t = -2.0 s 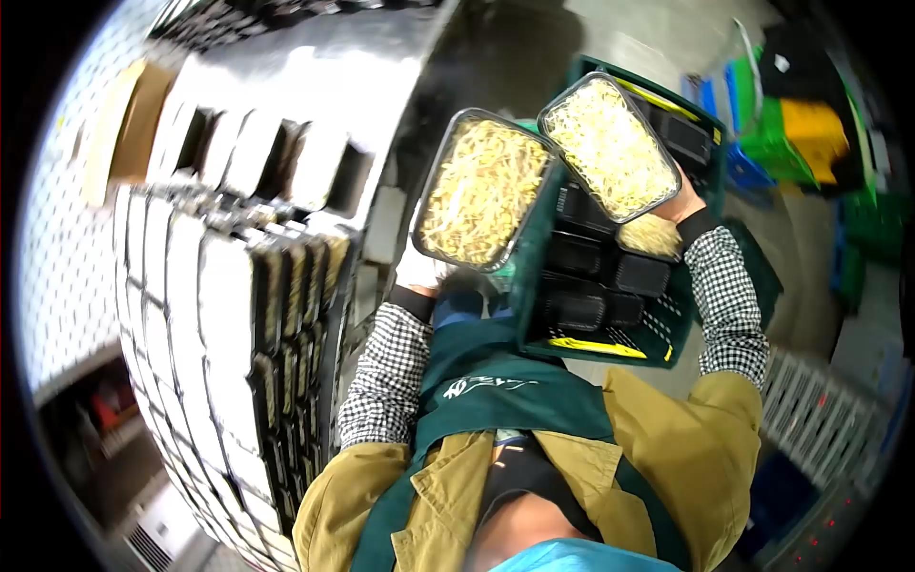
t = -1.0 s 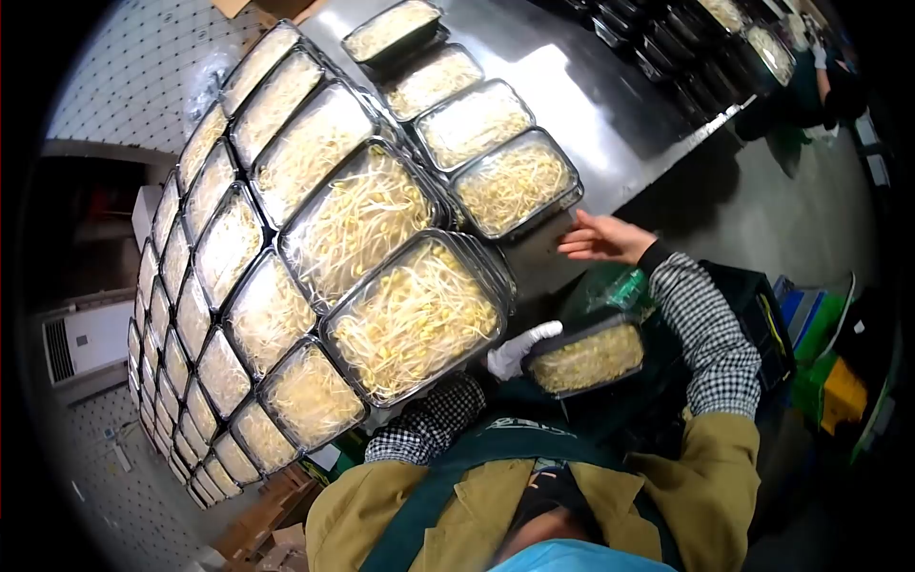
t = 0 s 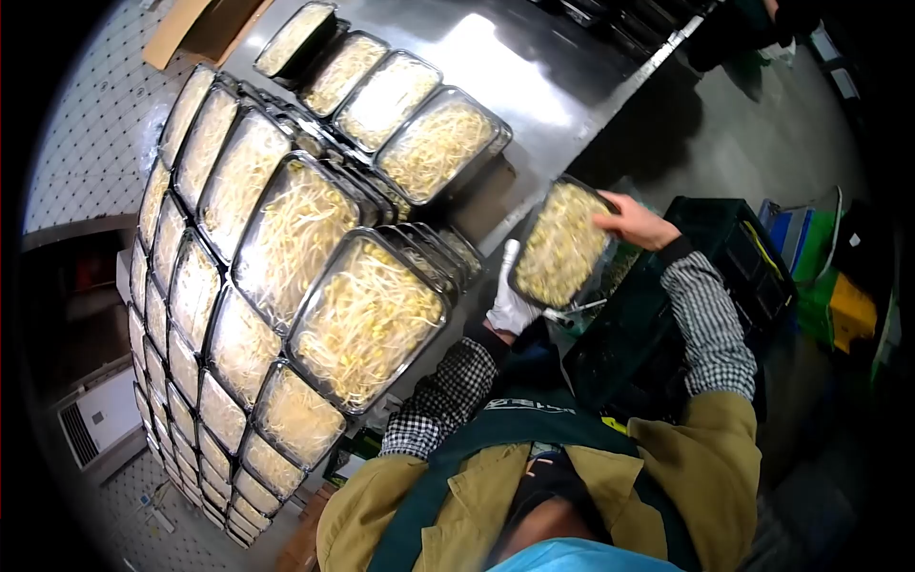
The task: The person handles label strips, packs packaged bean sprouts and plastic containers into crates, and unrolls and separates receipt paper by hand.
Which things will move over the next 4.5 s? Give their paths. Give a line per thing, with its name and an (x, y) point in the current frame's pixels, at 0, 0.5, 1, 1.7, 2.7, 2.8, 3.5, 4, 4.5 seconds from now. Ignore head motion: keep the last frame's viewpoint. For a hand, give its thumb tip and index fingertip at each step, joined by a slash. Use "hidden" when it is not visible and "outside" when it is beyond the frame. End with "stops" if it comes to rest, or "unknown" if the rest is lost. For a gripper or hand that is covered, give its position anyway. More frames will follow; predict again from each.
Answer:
black tray of bean sprouts: (560, 245) (499, 210) (498, 202) (496, 204) hidden hidden hidden hidden hidden
black tray of bean sprouts: (710, 361) (710, 361) (695, 356) (621, 264) (404, 159) stops
black tray of bean sprouts: hidden (710, 297) (710, 297) (710, 297) (710, 297) (710, 297) (727, 324) (558, 153) (330, 72)
left hand: (511, 245)/(553, 238) (481, 229)/(504, 221) (490, 216)/(500, 205) (537, 296)/(550, 293) (516, 257)/(527, 253) (530, 263)/(534, 252) (599, 315)/(601, 308) (539, 320)/(550, 316) (499, 304)/(512, 303)
right hand: (593, 220)/(579, 201) (582, 233)/(604, 207) (710, 373)/(715, 379) (690, 255)/(684, 240) (663, 233)/(672, 218) (708, 267)/(713, 261) (735, 359)/(734, 358) (619, 168)/(613, 163) (382, 64)/(379, 67)

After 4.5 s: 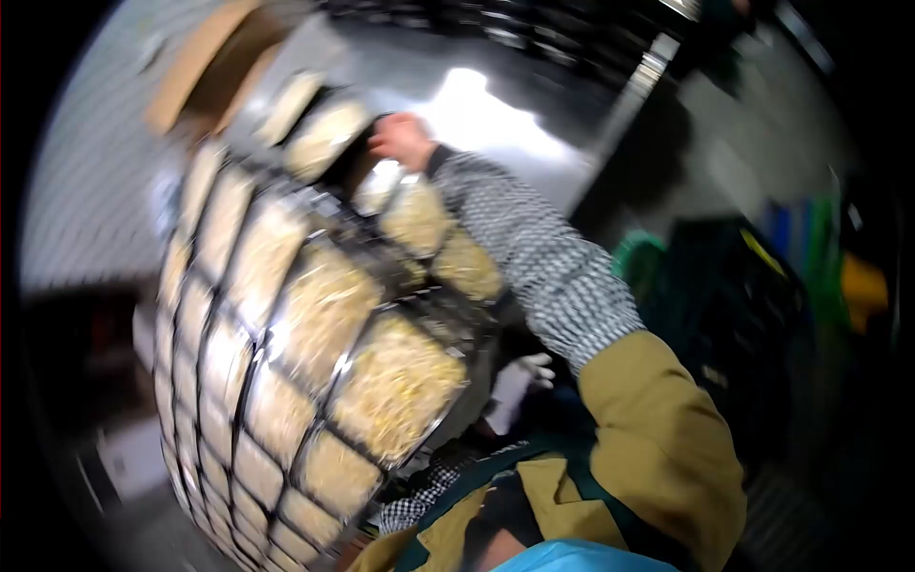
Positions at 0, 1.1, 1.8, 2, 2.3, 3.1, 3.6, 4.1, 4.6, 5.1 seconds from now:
black tray of bean sprouts: (327, 137) (355, 137) (355, 137) (355, 137) (355, 137) (355, 137) (355, 137) hidden hidden hidden
black plastic container: (794, 315) (794, 315) (765, 351) (733, 372) (726, 368) (723, 367) (723, 367) (723, 367) (727, 372) (741, 438)
black tray of bean sprouts: hidden hidden (771, 304) (771, 304) (771, 304) (776, 293) (762, 293) (762, 293) (765, 300) (778, 367)
dark green crate with yellow handles: (726, 366) (726, 366) (726, 366) (726, 366) (726, 366) (726, 366) (726, 366) (726, 366) (711, 375) (719, 445)
left hand: (531, 362)/(544, 358) (657, 411)/(659, 403) (691, 419)/(704, 398) (692, 419)/(715, 390) (693, 410)/(717, 388) (688, 415)/(715, 385) (703, 421)/(719, 398) (735, 299)/(751, 270) (767, 255)/(761, 238) (785, 327)/(778, 322)
right hand: (381, 122)/(379, 125) (725, 314)/(741, 285) (758, 374)/(788, 348) (728, 390)/(749, 363) (723, 385)/(742, 357) (773, 310)/(776, 306) (779, 348)/(788, 334) (681, 477)/(667, 481) (663, 462)/(650, 463) (688, 515)/(675, 514)

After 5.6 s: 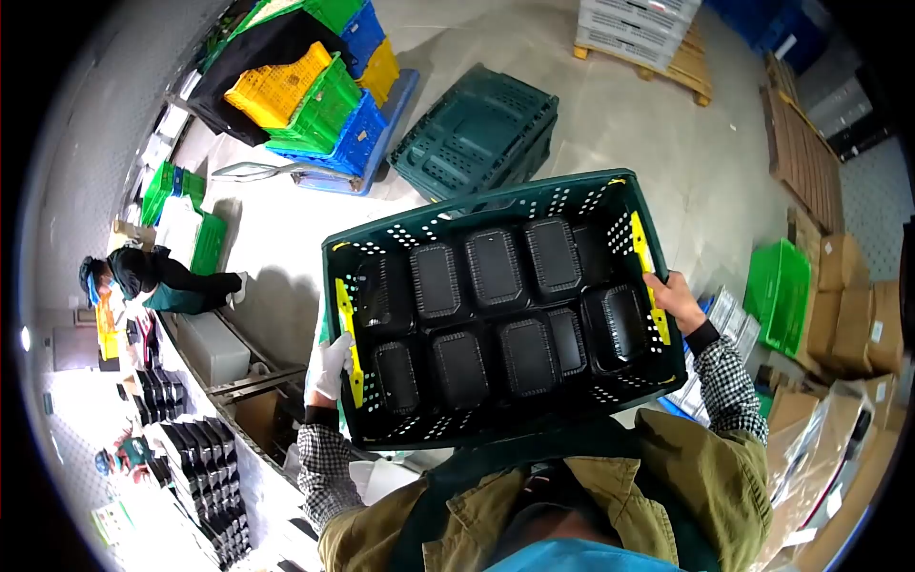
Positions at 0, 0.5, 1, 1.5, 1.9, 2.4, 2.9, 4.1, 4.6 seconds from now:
black plastic container: (493, 266) (470, 112) (431, 61) (413, 42) hidden hidden hidden hidden hidden
black tray of bean sprouts: (380, 290) (380, 149) (381, 113) (379, 91) hidden hidden hidden hidden hidden
dark green crate with yellow handles: (497, 312) (489, 163) (459, 93) (444, 93) stops
left hand: (349, 331)/(351, 341) (363, 183)/(363, 192) (396, 140)/(394, 137) (395, 153)/(377, 176) (442, 299)/(425, 351) (555, 525)/(564, 551) (547, 505)/(564, 510) (567, 546)/(587, 540) (728, 485)/(742, 476)
right hand: (648, 269)/(655, 287) (611, 112)/(620, 120) (523, 21)/(529, 25) outside (381, 156)/(378, 161) (430, 522)/(456, 523) (282, 474)/(296, 468) (362, 483)/(369, 476) outside

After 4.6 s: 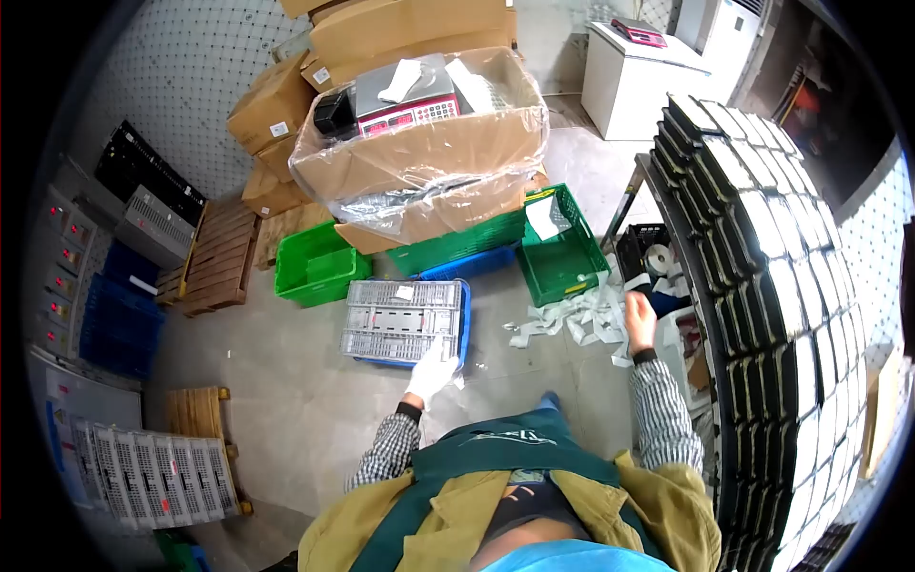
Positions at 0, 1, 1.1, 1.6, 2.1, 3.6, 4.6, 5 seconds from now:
long white label strip: (400, 80) (406, 73) (405, 77) (511, 72) (627, 204) (610, 211) (577, 113) (607, 107)
left hand: (454, 361)/(439, 337) (409, 93)/(380, 77) (404, 94)/(385, 88) (493, 84)/(507, 83) (597, 194)/(611, 206) (612, 189)/(617, 179) (559, 56)/(557, 51) (616, 96)/(618, 91)
right hand: (631, 299)/(627, 300) (501, 93)/(509, 71) (523, 94)/(530, 75) (516, 83)/(515, 74) (643, 217)/(642, 219) (631, 252)/(670, 240) (650, 177)/(651, 175) (616, 93)/(642, 73)

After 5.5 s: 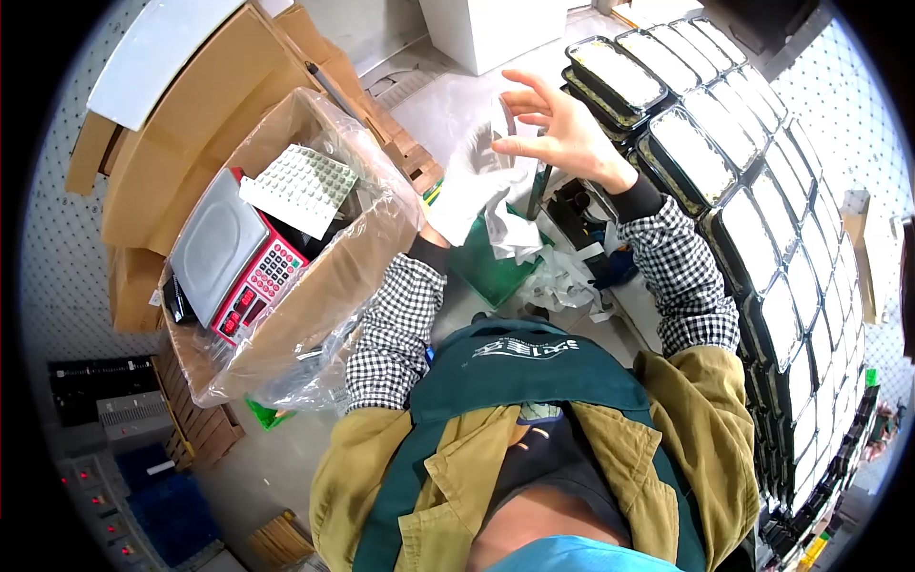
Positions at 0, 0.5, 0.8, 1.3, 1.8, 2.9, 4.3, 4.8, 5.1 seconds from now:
long white label strip: (500, 179) (498, 167) (512, 157) (501, 139) (477, 143) (485, 142) (474, 151) (459, 126) (471, 125)
left hand: (518, 170)/(501, 122) (492, 160)/(494, 120) (464, 161)/(485, 138) (431, 34)/(442, 16) (304, 4)/outside outside (415, 59)/(419, 48) (454, 85)/(460, 73) (456, 86)/(462, 81)
right hand: (502, 147)/(505, 73) (541, 127)/(506, 76) (571, 112)/(544, 64) (547, 224)/(534, 200) (572, 216)/(563, 216) (582, 217)/(572, 204) (545, 223)/(540, 212) (499, 127)/(503, 101) (472, 102)/(475, 92)

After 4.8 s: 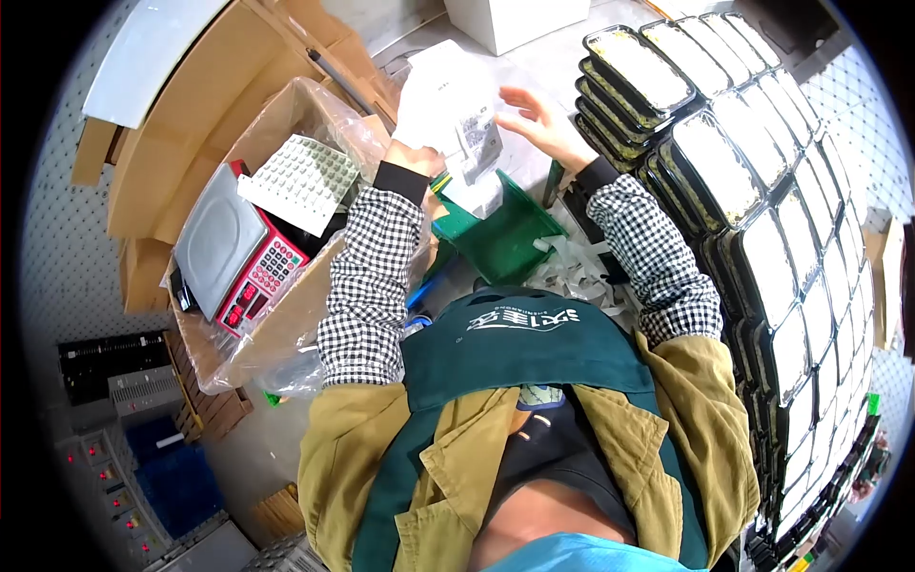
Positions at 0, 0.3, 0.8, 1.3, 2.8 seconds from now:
long white label strip: (465, 122) (476, 121) (493, 157) (495, 162) (486, 191)
left hand: (458, 82)/(464, 67) (460, 84)/(467, 76) (455, 114)/(443, 83) (460, 138)/(479, 128) (411, 184)/(424, 166)
right hand: (505, 122)/(510, 93) (477, 99)/(480, 85) (486, 112)/(476, 110) (486, 141)/(480, 140) (529, 123)/(545, 113)

